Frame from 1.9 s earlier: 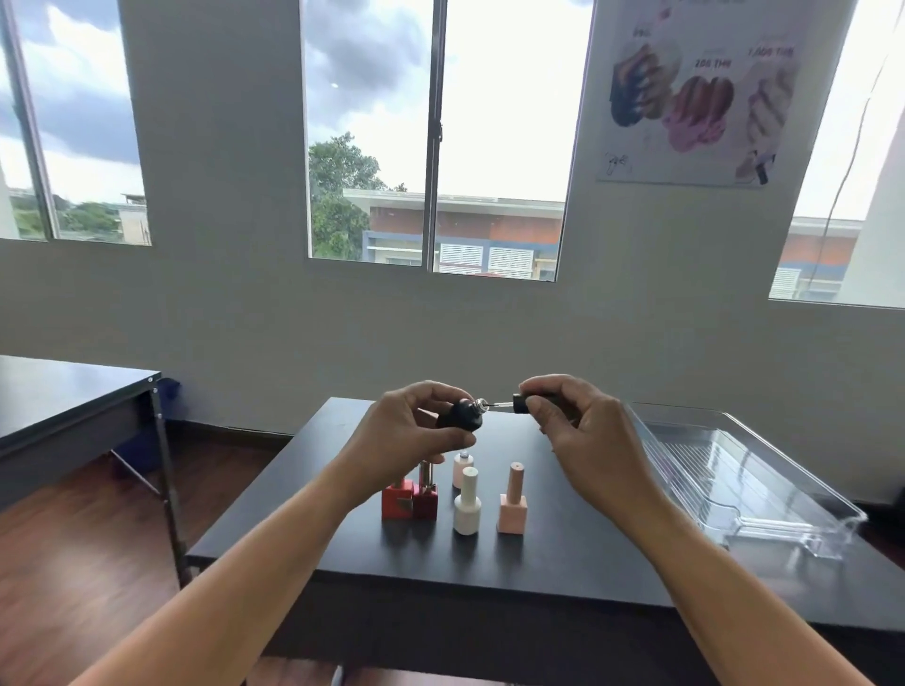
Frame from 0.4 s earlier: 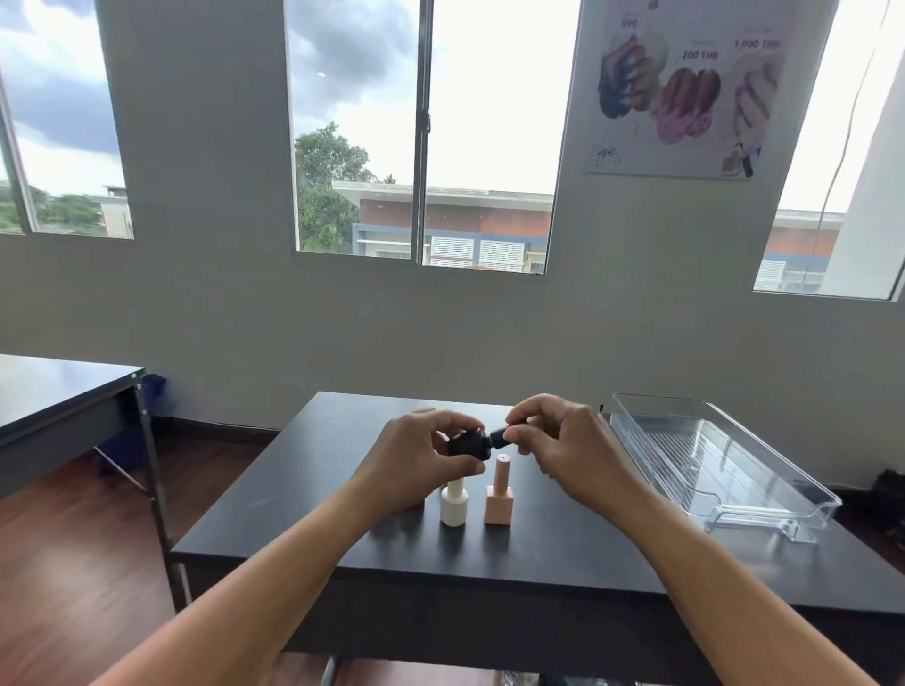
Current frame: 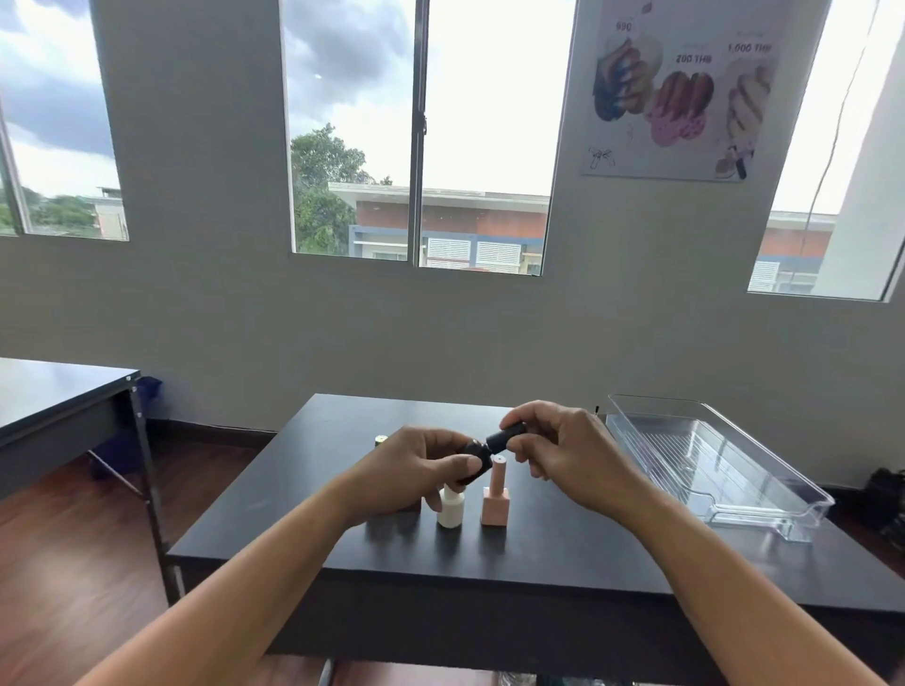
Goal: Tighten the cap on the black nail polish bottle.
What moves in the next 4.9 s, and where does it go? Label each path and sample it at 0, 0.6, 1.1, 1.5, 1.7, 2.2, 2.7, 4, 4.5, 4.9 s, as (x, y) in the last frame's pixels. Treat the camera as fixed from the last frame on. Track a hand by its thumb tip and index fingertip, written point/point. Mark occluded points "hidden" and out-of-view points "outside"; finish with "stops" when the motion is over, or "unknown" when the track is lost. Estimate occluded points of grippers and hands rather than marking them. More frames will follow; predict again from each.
black brush cap: (506, 436) (509, 445) (507, 434) (508, 432) (507, 436) (510, 443) (519, 436) (506, 449) stops
left hand: (475, 461)/(489, 463) (474, 467)/(488, 475) (470, 443)/(491, 470) (465, 443)/(485, 467) (475, 455)/(487, 465) (483, 460)/(491, 466) (482, 438)/(492, 468) (477, 474)/(480, 443) stops
right hand: (517, 442)/(502, 430) (525, 451)/(502, 436) (522, 437)/(504, 424) (523, 439)/(505, 423) (519, 432)/(508, 426) (517, 435)/(510, 432) (523, 447)/(504, 425) (501, 454)/(510, 439) (499, 462)/(506, 447) (492, 455)/(500, 453)

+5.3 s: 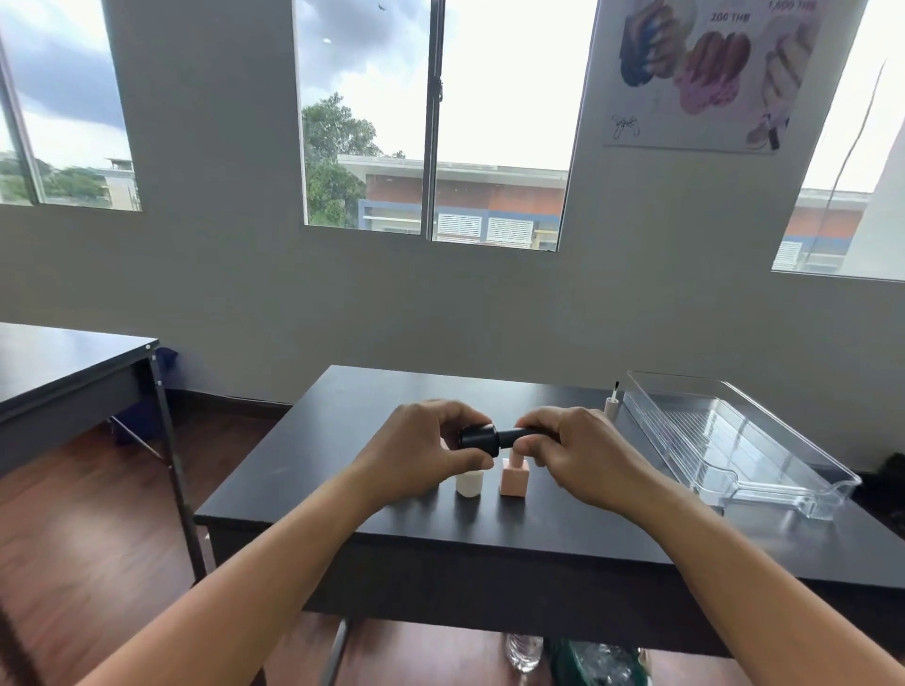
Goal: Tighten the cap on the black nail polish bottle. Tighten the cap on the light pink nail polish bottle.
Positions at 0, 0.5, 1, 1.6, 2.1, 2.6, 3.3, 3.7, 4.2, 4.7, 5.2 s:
black nail polish bottle: (478, 440) (463, 445) (444, 486) (451, 479) (449, 490) stops
black brush cap: (518, 437) (495, 428) (448, 457) stops
light pink nail polish bottle: hidden hidden (465, 434) (465, 434) (465, 434) (465, 433) (508, 355) (514, 377) (500, 389) (502, 393) (514, 401)
light pink brush cap: (611, 407) (611, 407) (611, 407) (609, 407) (595, 412) (602, 401) (626, 385) (607, 365) (585, 380) stops
left hand: (490, 460)/(490, 428) (474, 468)/(472, 435) (453, 502)/(441, 473) (459, 497)/(444, 466) (444, 453)/(437, 430) (475, 428)/(463, 409) (522, 370)/(499, 352) (518, 398)/(524, 371) (516, 403)/(519, 384) (514, 408)/(522, 388) (524, 421)/(523, 395)
right hand: (517, 440)/(517, 451) (509, 432)/(509, 410) (596, 432)/(595, 437) (593, 408)/(605, 417) (590, 407)/(594, 415) (586, 399)/(587, 407) (589, 397)/(609, 386) (583, 366)/(582, 366) (579, 377)/(570, 375) (579, 379)/(573, 375) (569, 390)/(572, 369)

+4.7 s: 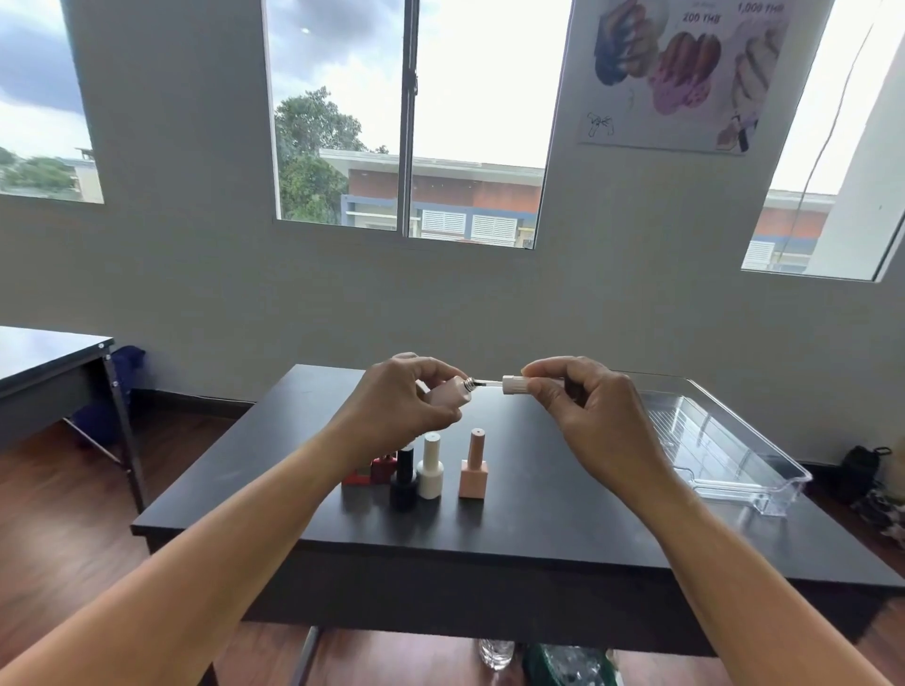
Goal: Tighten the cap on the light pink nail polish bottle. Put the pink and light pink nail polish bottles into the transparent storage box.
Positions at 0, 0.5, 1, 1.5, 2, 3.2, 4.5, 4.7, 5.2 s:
light pink nail polish bottle: (450, 395) (463, 403) (471, 430) (470, 442) (466, 438) (455, 450) (442, 439) (433, 431) (455, 408)
light pink brush cap: (519, 385) (515, 387) (515, 408) (514, 423) (510, 424) (505, 440) (486, 420) (463, 397) (464, 363)
left hand: (465, 410)/(472, 389) (476, 423)/(475, 396) (482, 440)/(487, 430) (484, 456)/(488, 436) (482, 453)/(488, 428) (471, 468)/(482, 443) (451, 451)/(452, 428) (447, 440)/(441, 426) (465, 409)/(464, 391)
right hand: (530, 380)/(523, 375) (521, 391)/(523, 369) (527, 405)/(514, 396) (524, 375)/(546, 445) (521, 385)/(538, 439) (507, 445)/(504, 437) (485, 422)/(490, 396) (481, 432)/(491, 408) (479, 436)/(480, 436)

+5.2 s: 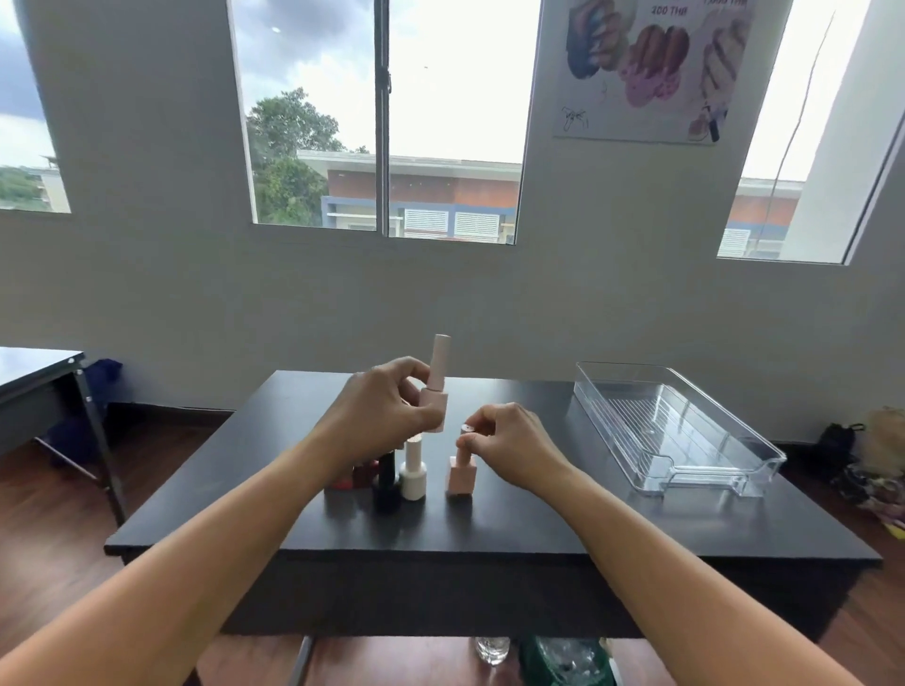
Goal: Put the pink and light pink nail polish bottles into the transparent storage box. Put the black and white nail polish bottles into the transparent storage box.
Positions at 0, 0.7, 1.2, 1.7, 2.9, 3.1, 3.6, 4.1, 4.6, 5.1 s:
black nail polish bottle: (386, 495) (386, 495) (386, 495) (386, 495) (386, 495) (386, 495) (386, 495) (388, 493) (429, 469) (605, 392)
black brush cap: (386, 467) (386, 467) (386, 467) (386, 467) (386, 467) (386, 467) (386, 467) (387, 462) (430, 439) (608, 370)
light pink nail polish bottle: (433, 407) (599, 359) (595, 383) (590, 385) stops
light pink brush cap: (440, 362) (600, 324) (608, 355) (594, 360) hidden hidden (592, 358) stops
square pink nail polish bottle: (461, 472) (650, 367) (631, 374) (621, 380) (611, 382) stops
white nail polish bottle: (413, 477) (413, 477) (413, 477) (413, 477) (413, 477) (413, 477) (413, 477) (413, 478) (470, 445) (664, 377)
left hand: (443, 408)/(442, 390) (603, 361)/(600, 346) (609, 382)/(596, 369) (605, 367)/(590, 357) (572, 338)/(568, 333) (527, 342)/(525, 338) (401, 430)/(394, 414) (398, 468)/(395, 449) (435, 437)/(433, 430) (612, 362)/(613, 357)
right hand: (461, 434)/(462, 434) (654, 353)/(649, 352) (634, 363)/(630, 364) (625, 361)/(622, 364) (602, 342)/(601, 336) (559, 348)/(557, 346) (447, 413)/(448, 403) (412, 446)/(409, 438) (476, 409)/(477, 413) (672, 351)/(669, 355)

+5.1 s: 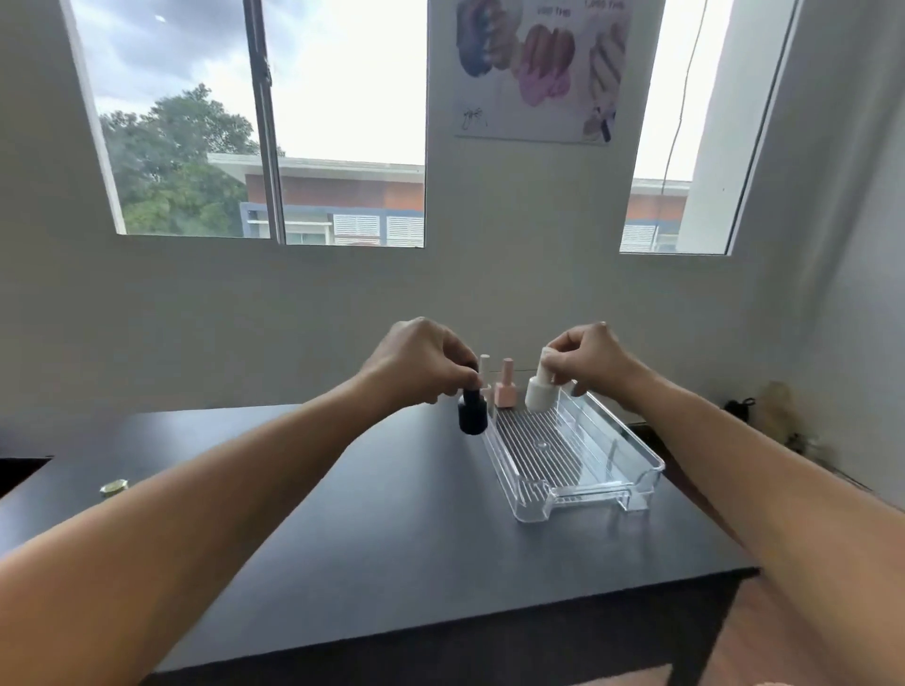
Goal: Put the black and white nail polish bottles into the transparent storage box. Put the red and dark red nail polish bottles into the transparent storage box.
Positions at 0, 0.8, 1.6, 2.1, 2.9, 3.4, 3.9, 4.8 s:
black nail polish bottle: (472, 414) (533, 393) (529, 395) (529, 395) (529, 395) (529, 395) (529, 395) hidden
black brush cap: (471, 390) (536, 379) (531, 374) (531, 374) (531, 374) (531, 374) (531, 374) hidden
red nail polish bottle with gold cap: (115, 491) (115, 491) (115, 491) (115, 491) (115, 491) (113, 561) (234, 505) (531, 394)
dark red nail polish bottle: (162, 542) (162, 542) (162, 542) (162, 542) (162, 542) (157, 556) (303, 466) (569, 390)
left hand: (475, 381)/(477, 375) (549, 366)/(542, 360) (530, 350)/(527, 340) (479, 372)/(479, 371) (111, 474)/(108, 445) (135, 506)/(136, 489) (246, 452)/(245, 440) (540, 368)/(536, 363)
right hand: (547, 359)/(545, 364) (558, 365)/(558, 371) (555, 363)/(558, 359) (504, 356)/(498, 356) (144, 496)/(175, 466) (164, 512)/(164, 508) (320, 422)/(317, 417) (573, 367)/(571, 366)

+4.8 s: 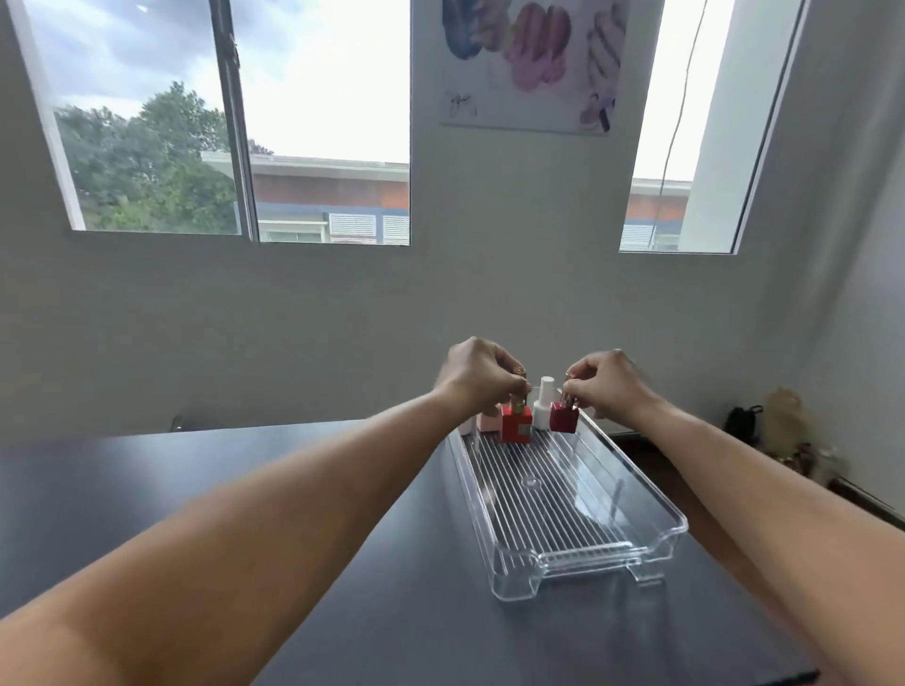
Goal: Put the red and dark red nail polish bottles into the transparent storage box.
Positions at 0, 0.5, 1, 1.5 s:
right hand: (568, 387)/(566, 385) (552, 403)/(552, 396) (554, 406)/(551, 402) (555, 401)/(554, 386)

